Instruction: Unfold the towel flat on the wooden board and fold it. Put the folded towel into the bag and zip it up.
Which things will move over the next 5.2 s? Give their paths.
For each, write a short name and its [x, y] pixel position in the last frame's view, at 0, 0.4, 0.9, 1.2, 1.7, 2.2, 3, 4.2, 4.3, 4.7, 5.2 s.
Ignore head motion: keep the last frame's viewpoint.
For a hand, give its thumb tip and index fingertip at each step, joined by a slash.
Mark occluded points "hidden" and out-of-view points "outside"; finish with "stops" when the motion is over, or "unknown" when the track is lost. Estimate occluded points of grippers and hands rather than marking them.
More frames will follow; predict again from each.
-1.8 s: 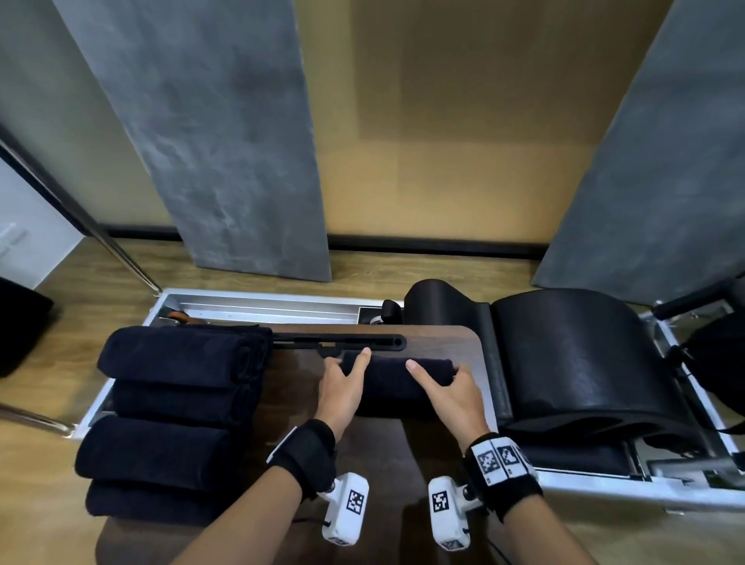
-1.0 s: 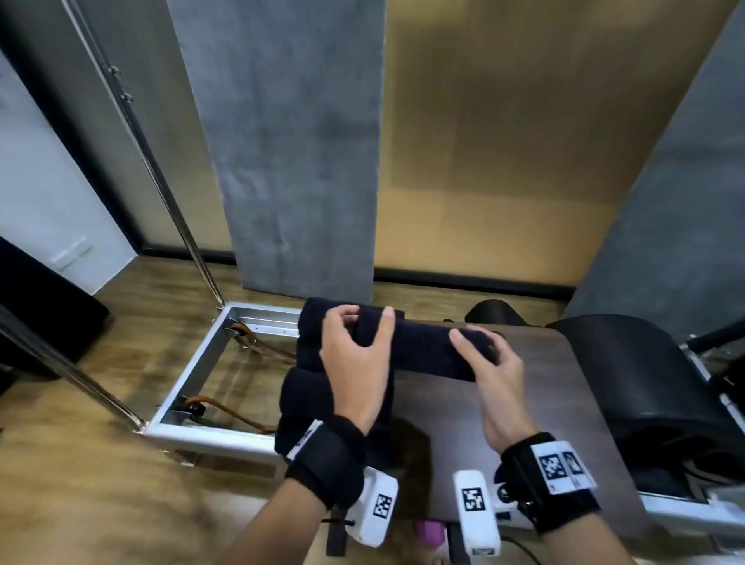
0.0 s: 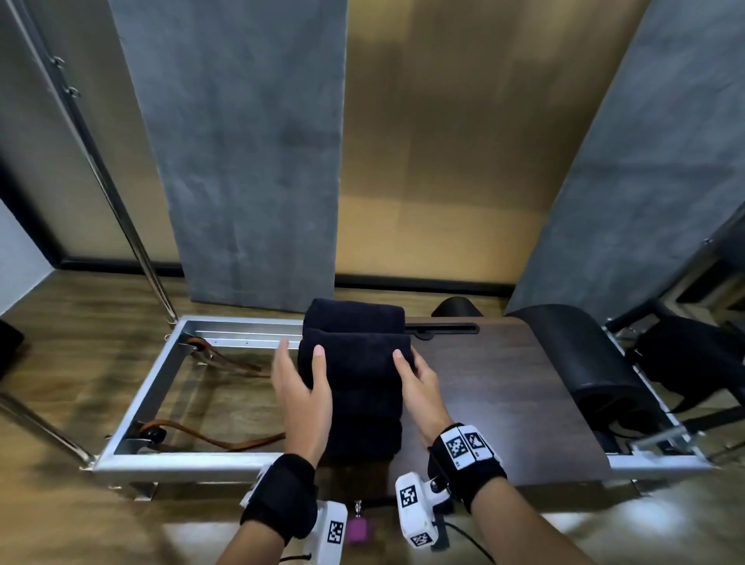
black zippered bag: [691, 355] [691, 355] [691, 355] [691, 355] [691, 355] [691, 355] [685, 361] [713, 338] [719, 341] [735, 362] outside
left hand: [315, 350]/[293, 337] [505, 380]/[506, 389] [714, 437]/[710, 449] outside outside outside [662, 347]/[656, 346] [667, 295]/[663, 283] [667, 294]/[666, 283] [686, 308]/[693, 296] [731, 320]/[733, 307]
right hand: [398, 352]/[403, 342] [511, 382]/[500, 377] [709, 450]/[689, 453] outside outside outside [738, 337]/[736, 334] outside outside outside outside

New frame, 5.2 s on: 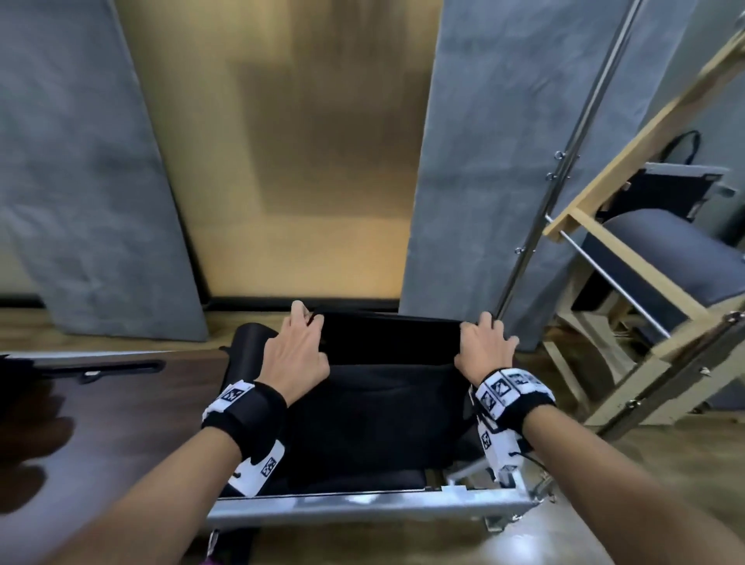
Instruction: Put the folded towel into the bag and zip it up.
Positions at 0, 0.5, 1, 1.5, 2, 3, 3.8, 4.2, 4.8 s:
black zippered bag: [375, 402] [160, 377] outside outside outside outside outside outside outside
left hand: [308, 356]/[309, 341] [126, 341]/[100, 339] outside outside outside outside outside outside outside
right hand: [457, 354]/[461, 332] [329, 277]/[314, 231] [121, 274]/[80, 247] [76, 300]/[64, 303] [69, 351]/[73, 312] outside outside outside [23, 344]/[50, 350]

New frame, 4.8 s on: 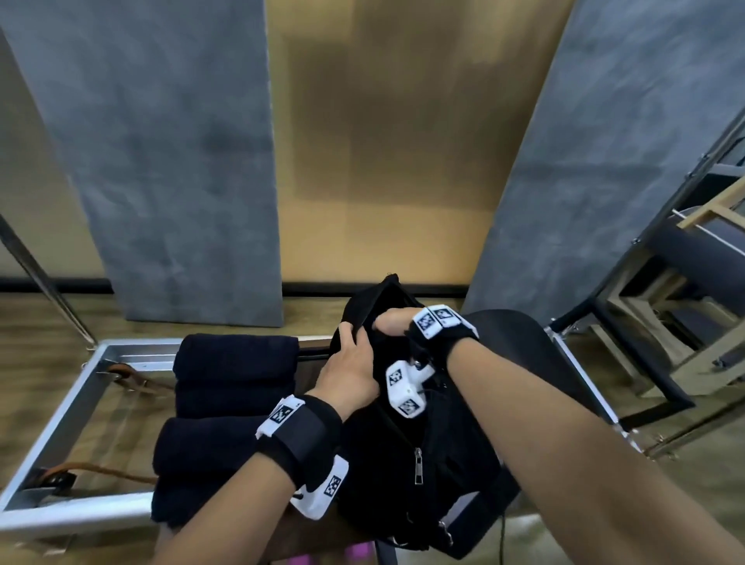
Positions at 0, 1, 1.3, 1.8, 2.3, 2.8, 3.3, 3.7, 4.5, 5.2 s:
black zippered bag: [417, 437] [398, 420] [407, 430] [381, 439] [381, 439] [381, 439] [404, 435] [398, 428] [396, 414] [395, 420]
rolled navy towel: [236, 358] [236, 358] [236, 358] [224, 361] [213, 335] [364, 311] [386, 356] hidden hidden hidden
left hand: [369, 380]/[367, 343] [354, 376]/[356, 328] [378, 360]/[363, 330] [230, 376]/[235, 388] [220, 322]/[228, 336] [347, 289]/[355, 307] [352, 382]/[353, 362] [340, 381]/[348, 346] [336, 384]/[337, 336] [348, 396]/[350, 344]
right hand: [376, 326]/[379, 332] [369, 357]/[368, 350] [380, 315]/[380, 326] [256, 387]/[260, 346] [223, 369]/[255, 347] [363, 301]/[357, 302] [377, 341]/[375, 338] [393, 356]/[407, 333] [371, 359]/[389, 354] [363, 364]/[389, 356]

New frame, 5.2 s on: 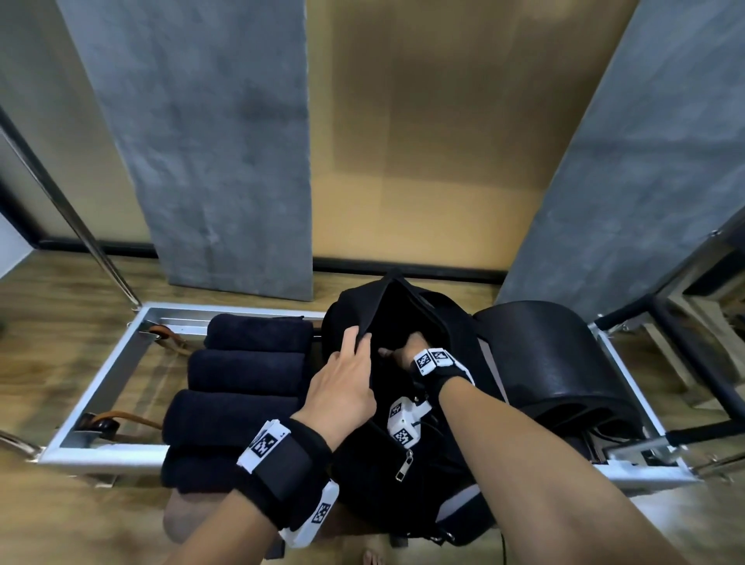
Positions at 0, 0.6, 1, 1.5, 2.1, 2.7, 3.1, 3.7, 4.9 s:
black zippered bag: [405, 419] [336, 469] [336, 469] [336, 469] [336, 469] [399, 431] [398, 416] [400, 402] [409, 407]
rolled navy towel: [227, 419] [227, 419] [214, 428] [180, 423] [383, 329] hidden hidden hidden hidden
left hand: [358, 387]/[366, 331] [311, 345]/[303, 338] [206, 428]/[225, 450] [189, 410]/[210, 409] [352, 308]/[364, 323] [362, 368]/[368, 318] [365, 369]/[373, 316] [361, 369]/[369, 314] [370, 412]/[388, 331]
right hand: [380, 352]/[410, 345] [356, 271]/[355, 285] [231, 432]/[245, 394] [198, 461]/[225, 424] [377, 308]/[374, 332] [388, 329]/[398, 336] [419, 348]/[443, 316] [389, 327]/[409, 308] [422, 366]/[432, 362]

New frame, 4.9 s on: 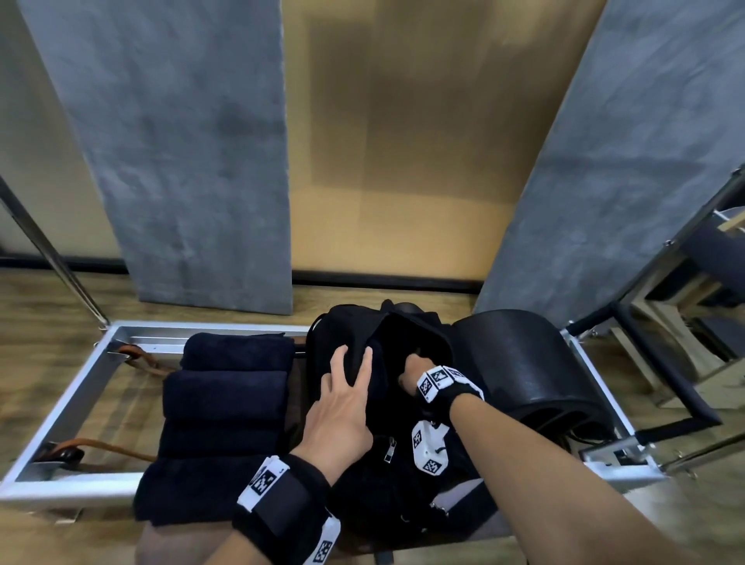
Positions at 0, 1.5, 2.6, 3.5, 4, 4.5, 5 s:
black zippered bag: [390, 419] [346, 457] [425, 438] [417, 426] [408, 420] [392, 437] [392, 437]
rolled navy towel: [226, 396] [221, 376] [371, 382] hidden hidden hidden hidden
left hand: [351, 427]/[368, 344] [216, 362]/[231, 357] [389, 410]/[389, 410] [392, 438]/[382, 435] [392, 442]/[380, 436] [313, 415]/[308, 398] [194, 492]/[209, 525]
right hand: [402, 378]/[412, 373] [220, 374]/[249, 362] [409, 405]/[385, 372] [392, 404]/[383, 394] [402, 385]/[398, 376] [317, 330]/[324, 347] [217, 520]/[230, 471]

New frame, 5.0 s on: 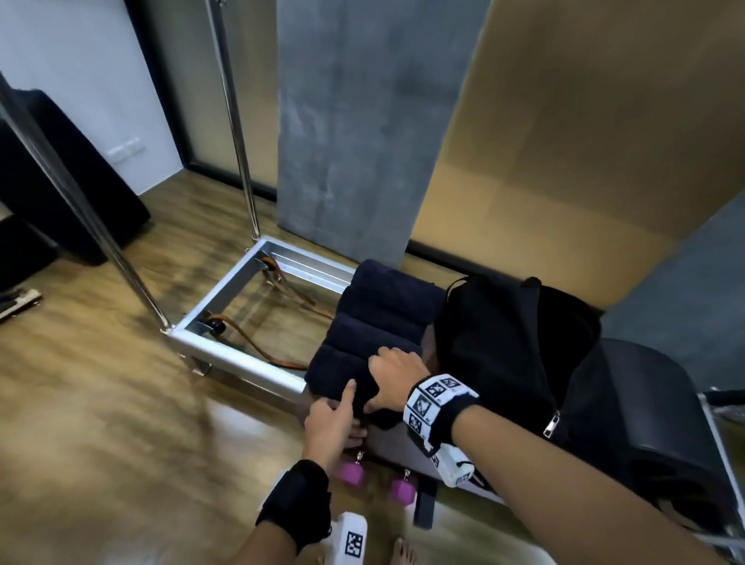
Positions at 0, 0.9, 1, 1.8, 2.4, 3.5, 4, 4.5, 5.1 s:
black zippered bag: [524, 373] [524, 373] [524, 373] [593, 412] [560, 399] [539, 384] [544, 385] [558, 385] [564, 395]
rolled navy towel: [349, 382] [468, 292] [499, 272] [508, 325] [509, 313] hidden hidden hidden hidden
left hand: [352, 380]/[353, 410] [508, 279]/[484, 268] [557, 307]/[514, 297] [530, 345]/[534, 346] [504, 361]/[514, 327] [526, 383]/[529, 326] [529, 376]/[545, 352] [517, 350]/[517, 299] [455, 293]/[453, 298]
right hand: [367, 408]/[379, 377] [521, 302]/[493, 298] [549, 292]/[521, 280] [575, 343]/[551, 327] [539, 356]/[531, 339] [559, 392]/[569, 389] [570, 398]/[555, 377] [604, 403]/[613, 406] [472, 264]/[471, 264]

